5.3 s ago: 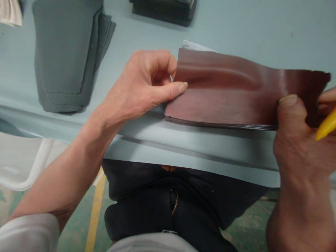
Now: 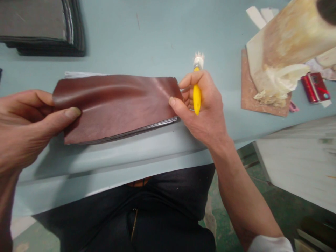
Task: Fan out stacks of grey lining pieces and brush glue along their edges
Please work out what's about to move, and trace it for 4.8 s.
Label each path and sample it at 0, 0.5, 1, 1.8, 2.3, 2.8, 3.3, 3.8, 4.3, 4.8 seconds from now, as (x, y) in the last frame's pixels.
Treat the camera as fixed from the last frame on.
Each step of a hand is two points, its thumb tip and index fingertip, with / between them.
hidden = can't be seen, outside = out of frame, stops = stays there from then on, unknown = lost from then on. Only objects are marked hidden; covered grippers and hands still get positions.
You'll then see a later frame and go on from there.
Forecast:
yellow-handled glue brush: (197, 83) (198, 82) (202, 79) (218, 77) (189, 81) (192, 82) (164, 129) (160, 127) (178, 124) (163, 123)
right hand: (172, 101)/(179, 90) (172, 102)/(179, 91) (171, 105)/(179, 91) (168, 103)/(176, 93) (149, 111)/(159, 102) (160, 108)/(159, 104) (135, 149)/(136, 149) (140, 147)/(136, 145) (148, 146)/(153, 140) (151, 142)/(144, 140)

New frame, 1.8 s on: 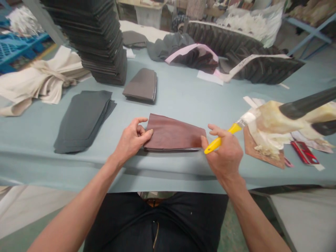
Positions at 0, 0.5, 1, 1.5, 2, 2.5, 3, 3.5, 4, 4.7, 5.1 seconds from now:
yellow-handled glue brush: (231, 131) (215, 129) (216, 129) (200, 149) (192, 150) (206, 150) (195, 147) (197, 150) (199, 149) (200, 150) (199, 145)
left hand: (153, 131)/(148, 122) (153, 131)/(148, 123) (147, 126)/(143, 122) (168, 162)/(174, 143) (168, 162)/(173, 142) (170, 162)/(173, 142) (174, 164)/(183, 145) (165, 163)/(158, 138) (181, 170)/(180, 142) (172, 129)/(168, 114) (170, 124)/(165, 111)
right hand: (203, 136)/(209, 133) (188, 139)/(195, 135) (195, 138)/(195, 136) (180, 157)/(182, 157) (175, 160)/(176, 157) (183, 159)/(189, 156) (184, 158)/(182, 155) (184, 157)/(183, 158) (183, 157)/(183, 158) (182, 156)/(184, 158) (181, 156)/(185, 153)

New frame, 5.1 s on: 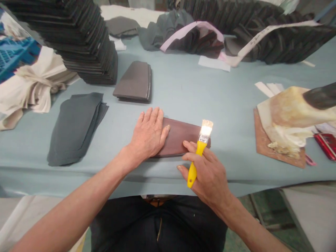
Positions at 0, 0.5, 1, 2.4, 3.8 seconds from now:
yellow-handled glue brush: (200, 151) (174, 127) (178, 120) (202, 122) (209, 125)
left hand: (167, 126)/(161, 111) (164, 129)/(162, 112) (164, 126)/(160, 111) (163, 126)/(154, 109) (149, 129)/(153, 114)
right hand: (180, 164)/(184, 161) (159, 138)/(161, 132) (162, 132)/(166, 125) (185, 134)/(188, 124) (183, 146)/(190, 131)

